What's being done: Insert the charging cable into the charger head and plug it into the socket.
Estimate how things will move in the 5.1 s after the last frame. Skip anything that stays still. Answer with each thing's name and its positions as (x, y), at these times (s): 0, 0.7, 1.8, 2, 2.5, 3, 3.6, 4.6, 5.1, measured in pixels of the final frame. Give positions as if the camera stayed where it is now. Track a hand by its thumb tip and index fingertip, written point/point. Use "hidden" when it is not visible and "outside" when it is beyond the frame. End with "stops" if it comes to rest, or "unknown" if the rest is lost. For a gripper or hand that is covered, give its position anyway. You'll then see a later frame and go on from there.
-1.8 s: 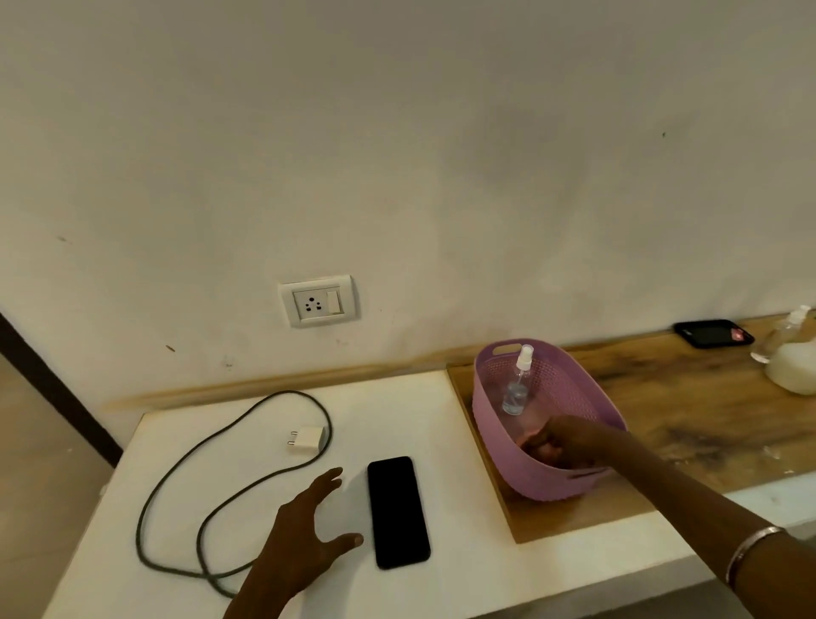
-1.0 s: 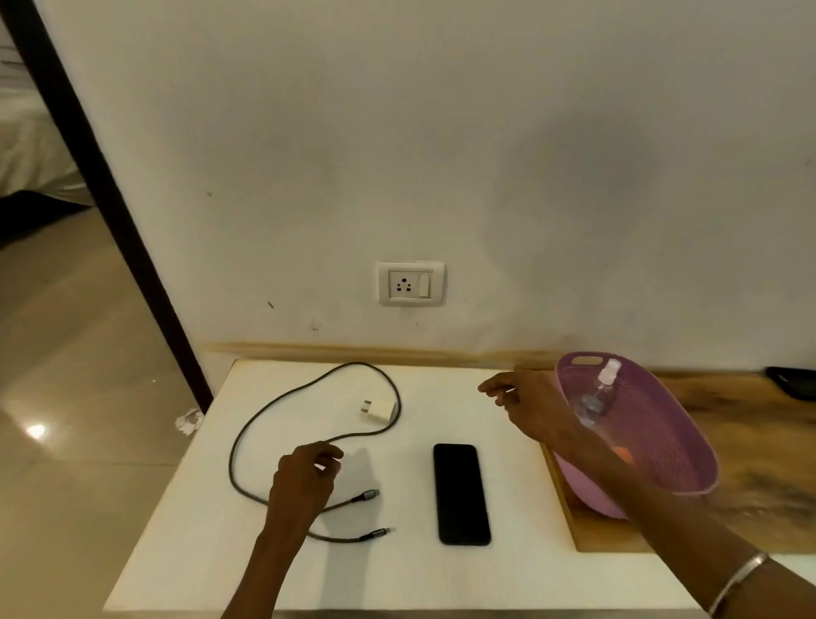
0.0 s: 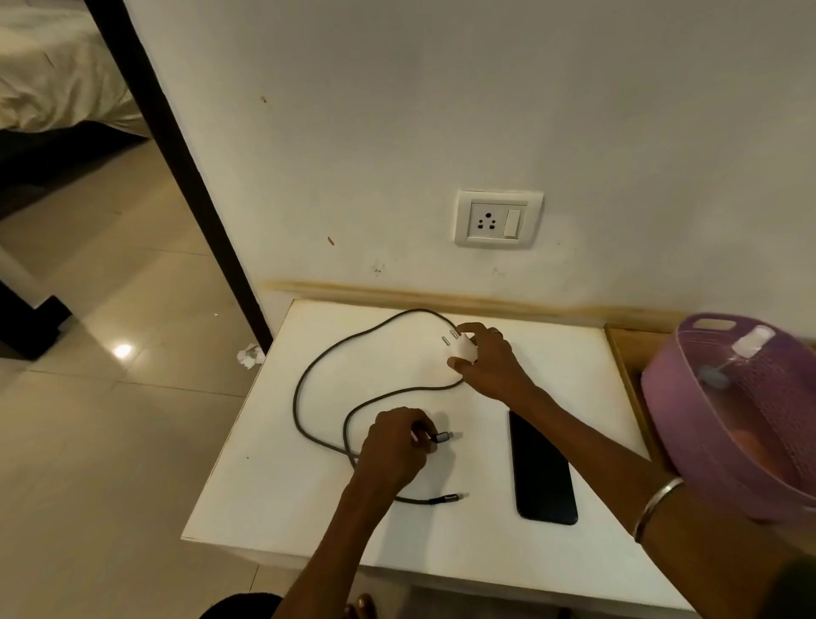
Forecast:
white charger head: (462, 347) (563, 362) (593, 338) (595, 336) (597, 338) (572, 321) (492, 237) stops
dark braided charging cable: (326, 352) (347, 391) (377, 390) (379, 393) (383, 411) (426, 433) (418, 380) (422, 379) (424, 382)
left hand: (433, 442)/(434, 432) (481, 376)/(487, 362) (574, 336)/(573, 320) (572, 337)/(571, 322) (574, 349)/(565, 340) (557, 318)/(546, 326) (500, 243)/(489, 258) (503, 230)/(480, 247) (440, 514)/(449, 489)
right hand: (453, 361)/(462, 332) (577, 345)/(552, 349) (602, 333)/(588, 337) (604, 328)/(592, 331) (604, 334)/(591, 328) (591, 330)/(591, 320) (561, 374)/(558, 360) (573, 401)/(564, 385) (538, 443)/(568, 418)

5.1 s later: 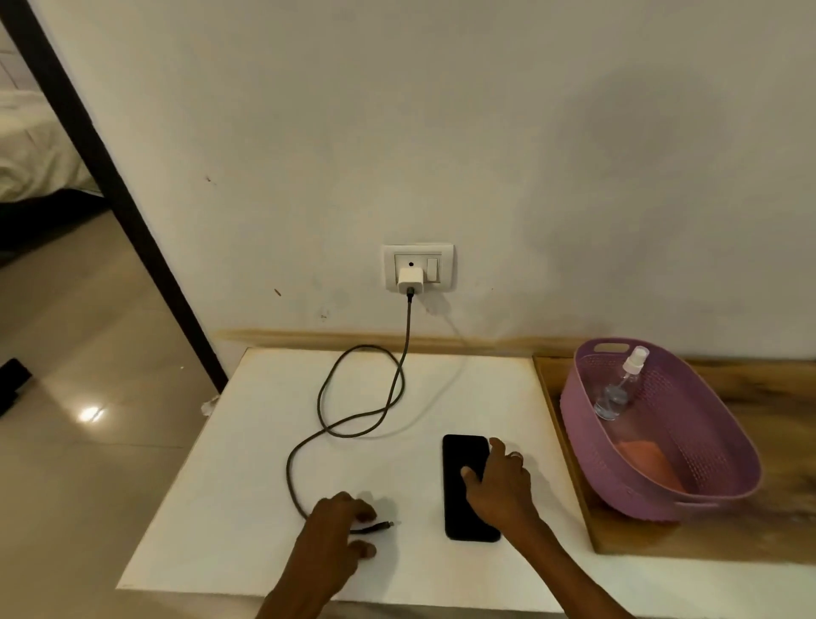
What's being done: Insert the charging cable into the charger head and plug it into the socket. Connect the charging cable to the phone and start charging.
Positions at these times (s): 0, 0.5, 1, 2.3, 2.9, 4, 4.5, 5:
dark braided charging cable: (357, 416) (348, 419) (353, 432) (371, 451) (369, 453) (377, 457) (385, 443) (384, 434)
black smartphone: (469, 488) (470, 486) (480, 483) (498, 415) (500, 424) (497, 404) (503, 429) (484, 454)
left hand: (370, 542)/(380, 516) (374, 508)/(383, 503) (406, 467)/(413, 475) (478, 474)/(473, 462) (470, 479)/(466, 461) (467, 465)/(469, 466) (468, 558)/(465, 567) (391, 551)/(400, 554)
right hand: (463, 466)/(492, 442) (436, 490)/(497, 446) (452, 477)/(469, 461) (531, 400)/(488, 387) (529, 411)/(490, 395) (535, 389)/(490, 372) (519, 400)/(485, 404) (471, 426)/(476, 437)

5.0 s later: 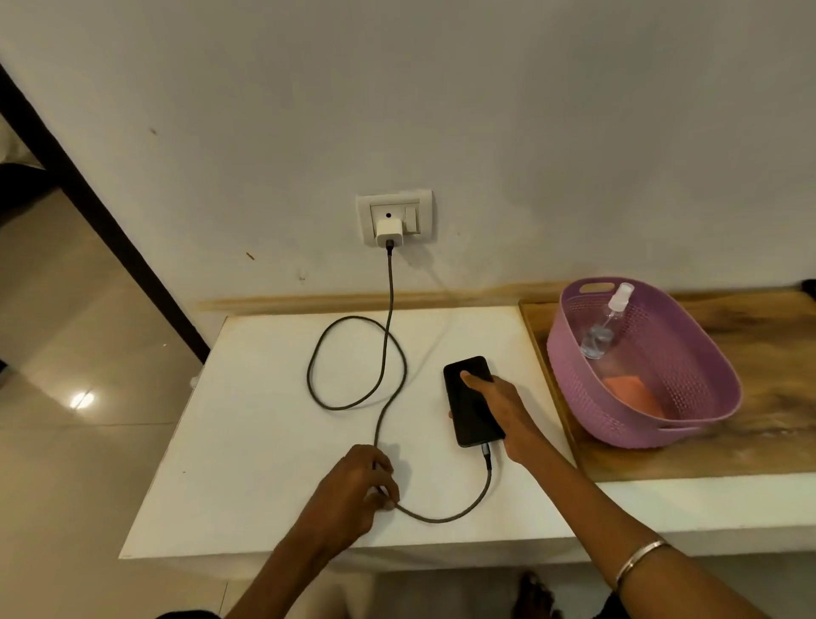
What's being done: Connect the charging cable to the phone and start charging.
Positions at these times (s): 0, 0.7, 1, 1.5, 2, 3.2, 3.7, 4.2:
dark braided charging cable: (374, 391) (377, 386) (377, 386) (380, 378) (380, 378) (380, 378) (385, 389) (390, 396)
black smartphone: (474, 401) (465, 399) (463, 402) (466, 405) (466, 405) (466, 405) (465, 404) (457, 381)
left hand: (389, 499)/(397, 500) (351, 462)/(374, 460) (354, 460)/(380, 458) (350, 420)/(374, 410) (345, 395)/(365, 386) (341, 419)/(342, 387) (380, 428)/(367, 394) (354, 436)/(372, 409)
right hand: (460, 375)/(465, 386) (440, 405)/(488, 380) (440, 403)/(488, 383) (433, 299)/(438, 250) (418, 278)/(414, 231) (478, 456)/(496, 425) (462, 454)/(489, 422) (456, 424)/(478, 398)

